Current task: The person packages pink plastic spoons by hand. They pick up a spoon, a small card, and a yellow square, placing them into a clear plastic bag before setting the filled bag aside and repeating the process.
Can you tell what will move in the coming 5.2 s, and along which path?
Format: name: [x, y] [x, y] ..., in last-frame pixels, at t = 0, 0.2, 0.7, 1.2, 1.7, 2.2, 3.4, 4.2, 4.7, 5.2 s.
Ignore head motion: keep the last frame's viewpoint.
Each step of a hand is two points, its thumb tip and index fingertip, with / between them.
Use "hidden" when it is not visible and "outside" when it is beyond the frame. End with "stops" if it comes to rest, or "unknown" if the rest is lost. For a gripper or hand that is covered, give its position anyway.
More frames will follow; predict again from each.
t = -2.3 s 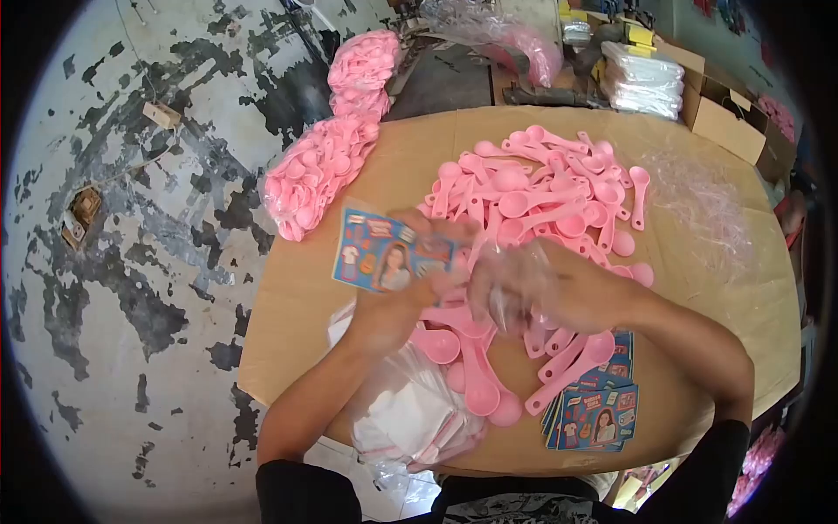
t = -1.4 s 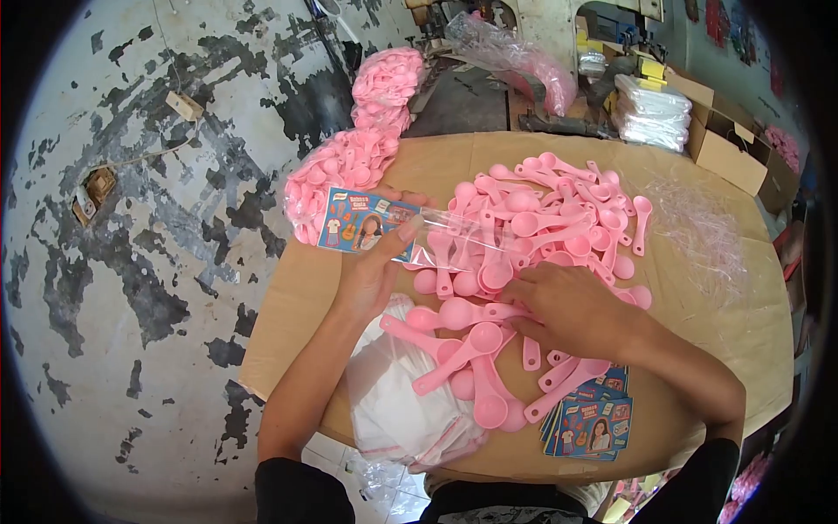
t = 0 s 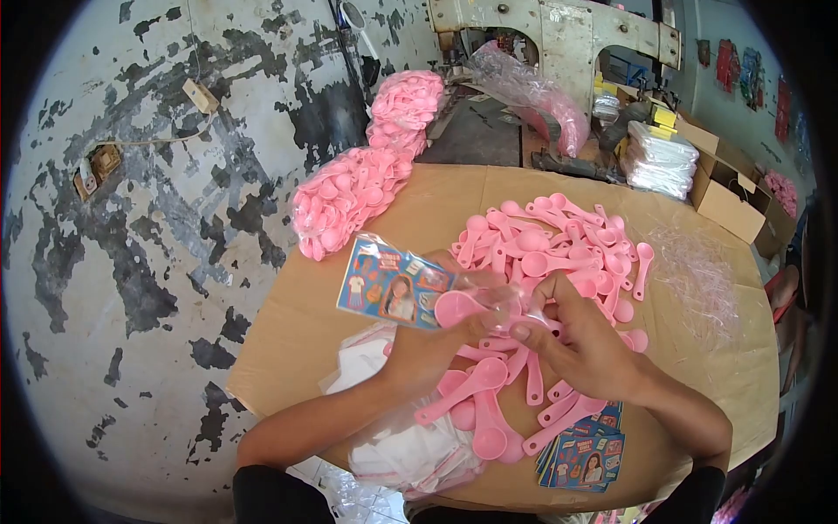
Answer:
clear plastic bag: [439, 296] [473, 301] [640, 323] [547, 357] [547, 375] [544, 384] [532, 328] [522, 316] [531, 314] [529, 334]
blue printed card with yellow back: [397, 286] [426, 296] [499, 346] [564, 388] [547, 415] [545, 417] [532, 370] [517, 349] [531, 349] [527, 346]
pink plastic spoon: [482, 312] [499, 304] [517, 323] [534, 340] [540, 363] [540, 365] [528, 322] [516, 303] stops
left hand: [498, 318]/[474, 278] [499, 339]/[491, 295] [487, 287]/[488, 241] [552, 385]/[568, 335] [518, 311]/[535, 306] [533, 338]/[550, 323] [513, 295]/[528, 281] [503, 278]/[516, 261] [516, 283]/[532, 275] [507, 288]/[527, 287]
right hand: [527, 324]/[539, 310] [560, 294]/[574, 291] [638, 279]/[671, 293] [603, 284]/[604, 209] [579, 298]/[579, 271] [556, 322]/[555, 305] [613, 259]/[601, 249] [538, 316]/[525, 289] [552, 293]/[539, 285] [576, 301]/[553, 305]

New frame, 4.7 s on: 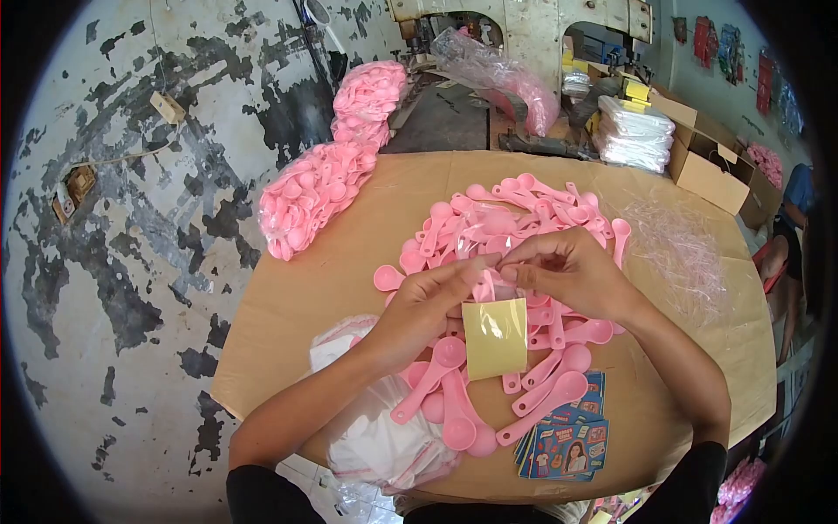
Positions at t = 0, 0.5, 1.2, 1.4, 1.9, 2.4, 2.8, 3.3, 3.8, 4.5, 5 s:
clear plastic bag: [492, 301] [491, 322] [498, 317] [534, 281] hidden hidden hidden hidden hidden hidden hidden
blue printed card with yellow back: [495, 338] [489, 335] [497, 333] [532, 297] hidden hidden hidden hidden hidden hidden hidden
left hand: [472, 270]/[493, 259] [464, 275]/[486, 273] [491, 316]/[489, 277] [444, 278]/[450, 231] [276, 416]/[274, 399] [335, 411]/[323, 374] [334, 407]/[325, 374] [330, 409]/[324, 377] [334, 405]/[327, 375] [336, 407]/[330, 374] [366, 405]/[364, 361]
right hand: [512, 277]/[499, 270] [540, 285]/[513, 290] [528, 295]/[507, 254] [553, 276]/[531, 225] [687, 491]/[679, 493] [601, 377]/[598, 372] [606, 381]/[605, 374] [621, 406]/[625, 398] [622, 456]/[630, 450] [608, 509]/[623, 505] [635, 471]/[640, 469]

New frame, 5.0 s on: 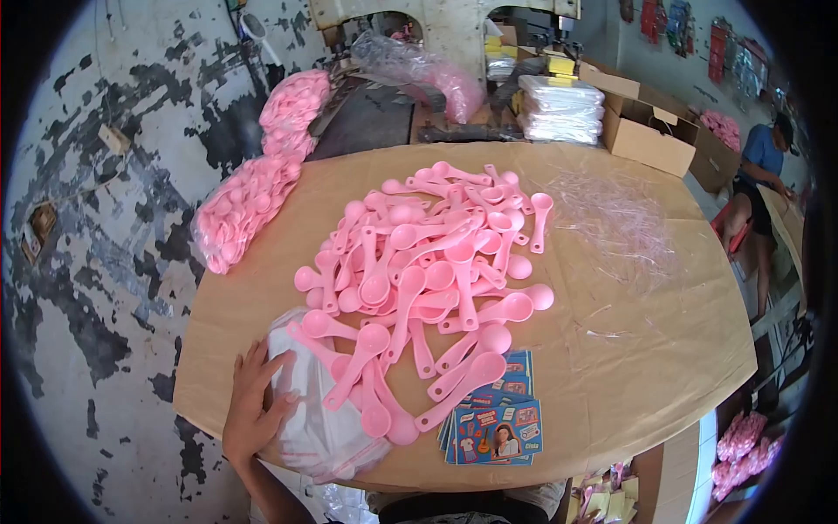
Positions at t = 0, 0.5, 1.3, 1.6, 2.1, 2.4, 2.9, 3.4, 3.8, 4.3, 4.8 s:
clear plastic bag: hidden hidden hidden [315, 416] [324, 203] [330, 237] [325, 249] [322, 251] [314, 249] [305, 253] [323, 253]
blue printed card with yellow back: [498, 434] [498, 434] [498, 434] [498, 434] [498, 434] [498, 434] [498, 434] [492, 432] [468, 266] [444, 268] [400, 282]
left hand: [294, 399]/[287, 358] [287, 438]/[253, 386] [332, 483]/[297, 424] [310, 465]/[284, 390] [318, 214]/[346, 186] [337, 242]/[356, 221] [334, 238]/[359, 221] [347, 239]/[373, 233] [359, 252]/[375, 243] [361, 252]/[381, 240] [386, 282]/[401, 259]
right hand: [611, 445]/[617, 441] [721, 390]/[720, 381] [330, 416]/[331, 402] [318, 398]/[313, 382] [385, 266]/[372, 230] [383, 277]/[376, 227] [386, 281]/[389, 246] [498, 421]/[518, 383] [475, 278]/[465, 265] [444, 280]/[437, 272] [408, 296]/[402, 288]

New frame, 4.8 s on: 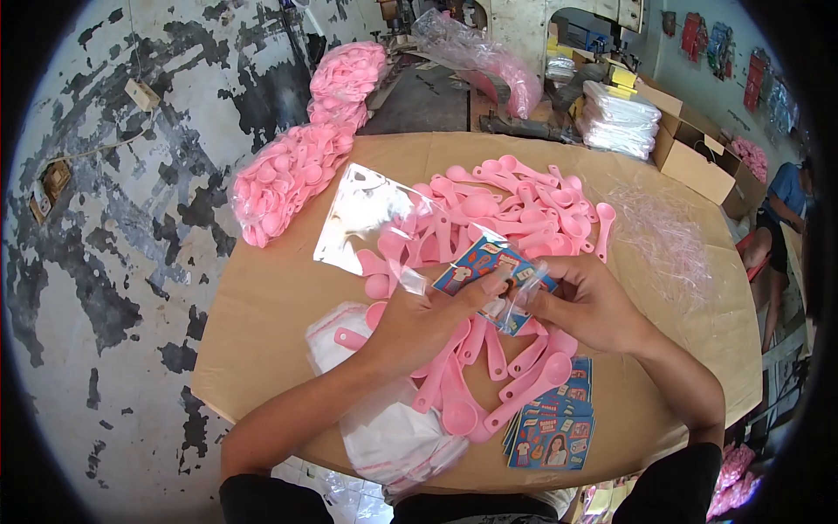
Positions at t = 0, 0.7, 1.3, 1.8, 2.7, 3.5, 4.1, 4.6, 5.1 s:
clear plastic bag: [419, 242] [456, 251] [439, 258] [454, 258] [500, 282] [511, 263] [490, 284] [485, 308] [486, 317]
blue printed card with yellow back: [495, 282] [412, 251] [418, 258] [420, 257] [503, 304] [512, 314] [488, 336] [485, 353] [484, 354]
pink plastic spoon: [604, 228] [606, 218] [609, 188] [540, 274] [483, 323] [515, 265] [504, 282] [504, 288] [504, 293]
left hand: [496, 284]/[502, 257] [460, 262]/[441, 200] [465, 274]/[450, 213] [458, 256]/[442, 208] [518, 318]/[508, 250] [510, 337]/[527, 299] [469, 266]/[488, 246] [483, 285]/[484, 230] [475, 292]/[487, 242]
right hand: [517, 300]/[503, 289] [580, 256]/[596, 268] [615, 207]/[619, 213] [571, 269]/[553, 267] [509, 220]/[508, 223] [522, 210]/[524, 199] [520, 220]/[519, 212] [499, 240]/[486, 218] [515, 238]/[521, 225]

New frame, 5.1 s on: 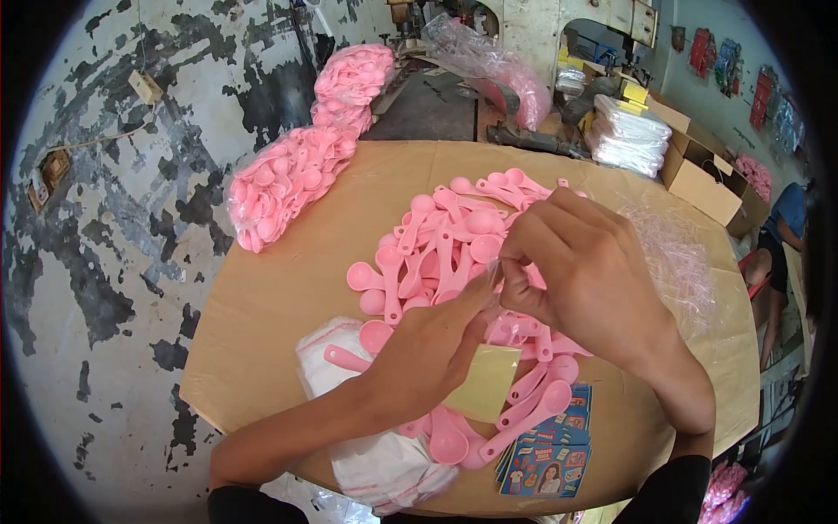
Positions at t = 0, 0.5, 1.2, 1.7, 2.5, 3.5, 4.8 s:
clear plastic bag: [487, 347] [494, 322] [494, 326] [492, 320] [475, 338] [483, 336] hidden
blue printed card with yellow back: [482, 383] [476, 374] [478, 378] [484, 359] [471, 372] [480, 349] hidden
left hand: [476, 319]/[492, 266] [490, 304]/[489, 239] [485, 298]/[493, 253] [471, 283]/[498, 272] [398, 222]/[445, 194] [469, 297]/[493, 291] [409, 394]/[428, 377]
right hand: [523, 264]/[532, 253] [577, 257]/[576, 238] [662, 166]/[653, 174] [656, 192]/[647, 177] [512, 316]/[505, 308] [549, 304]/[522, 306] [537, 475]/[539, 457]

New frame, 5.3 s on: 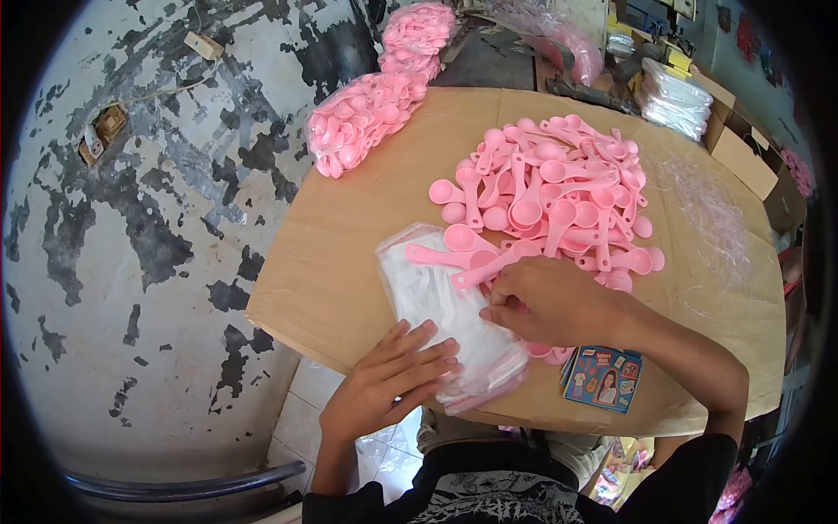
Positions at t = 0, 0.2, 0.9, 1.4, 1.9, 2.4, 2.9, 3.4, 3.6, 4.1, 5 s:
clear plastic bag: [452, 321] [482, 310] [582, 199] [547, 187] [542, 197] [517, 196] [522, 190] [511, 173] [499, 164] [495, 160] [562, 153]
blue printed card with yellow back: [602, 379] [602, 379] [605, 371] [637, 254] [578, 218] [529, 186] [483, 186] [469, 167] [460, 161] [458, 160] [535, 156]
pink plastic spoon: hidden hidden hidden hidden hidden hidden hidden [609, 194] [633, 186] [625, 180] [592, 163]
left hand: [439, 386]/[453, 367] [434, 386]/[452, 368] [573, 181]/[585, 176] [540, 188]/[545, 183] [531, 220]/[539, 180] [562, 215]/[551, 183] [545, 204]/[536, 147] [509, 165]/[494, 121] [497, 148]/[481, 116] [492, 152]/[472, 111] [541, 172]/[514, 124]
right hand: [494, 317]/[512, 313] [530, 290]/[536, 290] [624, 358]/[632, 331] [648, 266]/[639, 262] [597, 226]/[585, 220] [565, 204]/[548, 192] [567, 263]/[566, 265] [606, 226]/[609, 232] [627, 184]/[620, 187] [646, 182]/[631, 176] [635, 174]/[635, 172]

